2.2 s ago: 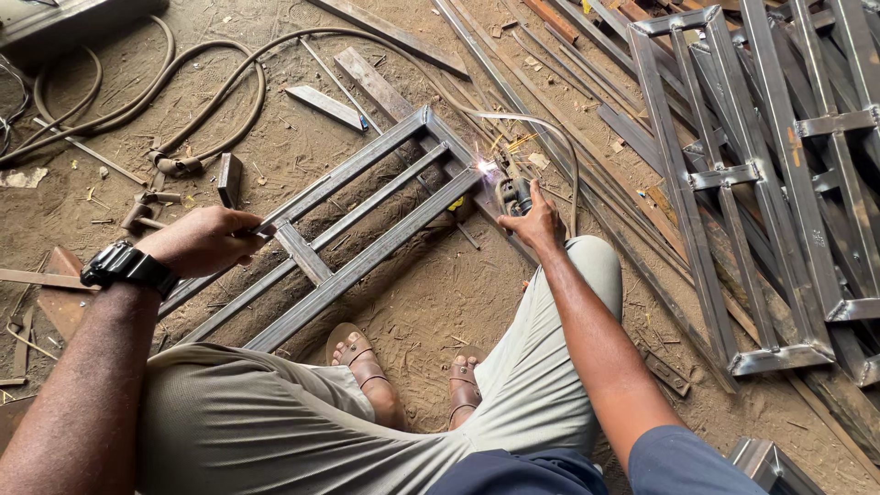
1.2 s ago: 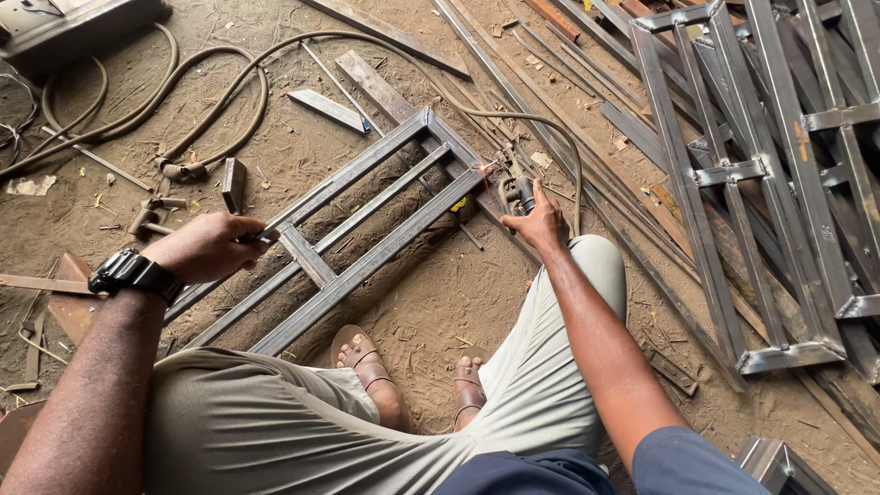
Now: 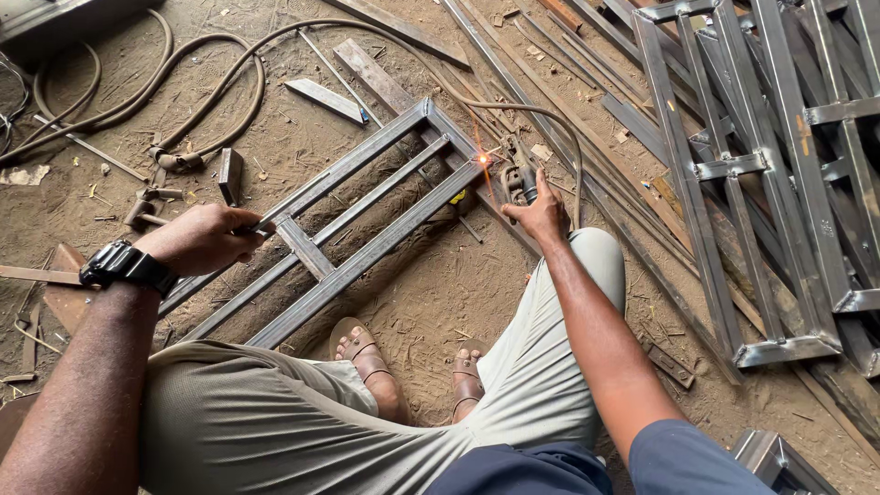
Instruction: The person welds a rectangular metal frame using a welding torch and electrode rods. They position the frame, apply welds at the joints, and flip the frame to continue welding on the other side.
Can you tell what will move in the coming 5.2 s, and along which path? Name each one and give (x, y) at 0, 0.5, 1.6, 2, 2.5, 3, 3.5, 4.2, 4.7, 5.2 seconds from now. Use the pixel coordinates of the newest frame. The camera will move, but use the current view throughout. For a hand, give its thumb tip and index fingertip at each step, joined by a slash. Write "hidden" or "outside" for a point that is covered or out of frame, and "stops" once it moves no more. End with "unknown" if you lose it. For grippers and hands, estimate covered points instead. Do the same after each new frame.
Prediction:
welding electrode holder with cable: (521, 175) (519, 178) (482, 144) (357, 178) (334, 198) (337, 208) stops
thin welding electrode rods: (254, 227) (254, 227) (222, 232) (111, 329) (135, 335) (168, 358) (160, 364) (165, 362) (178, 362) (159, 351)
left hand: (260, 242)/(267, 234) (260, 242)/(267, 229) (217, 245)/(230, 233) (130, 327)/(154, 304) (153, 328)/(170, 321) (179, 364)/(191, 343) (171, 374)/(183, 353) (175, 374)/(183, 353) (173, 374)/(194, 360) (173, 364)/(193, 343)
right hand: (504, 210)/(546, 166) (505, 213)/(543, 169) (483, 208)/(513, 126) (388, 222)/(370, 158) (349, 235)/(351, 177) (362, 243)/(353, 189) stops

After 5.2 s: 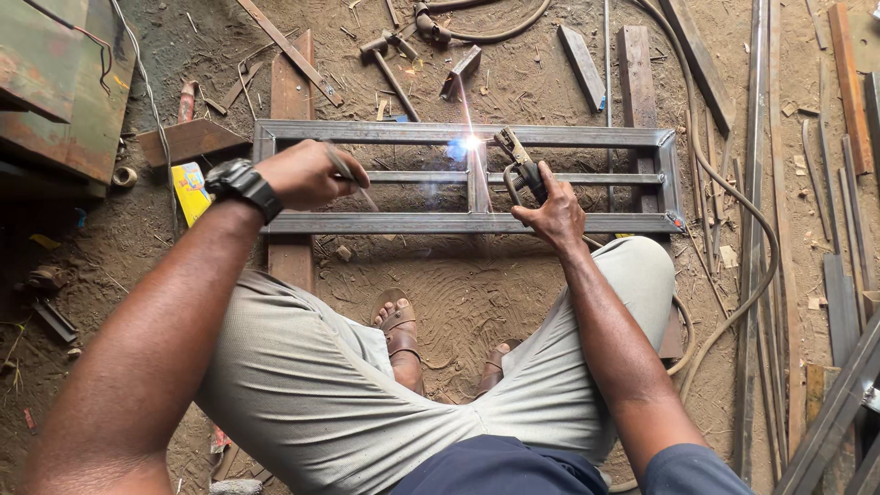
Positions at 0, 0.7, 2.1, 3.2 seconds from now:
thin welding electrode rods: (345, 172) (391, 165) (418, 186) (422, 177)
left hand: (347, 189)/(367, 185) (395, 182)/(401, 178) (425, 187)/(428, 185) (424, 134)/(430, 158)

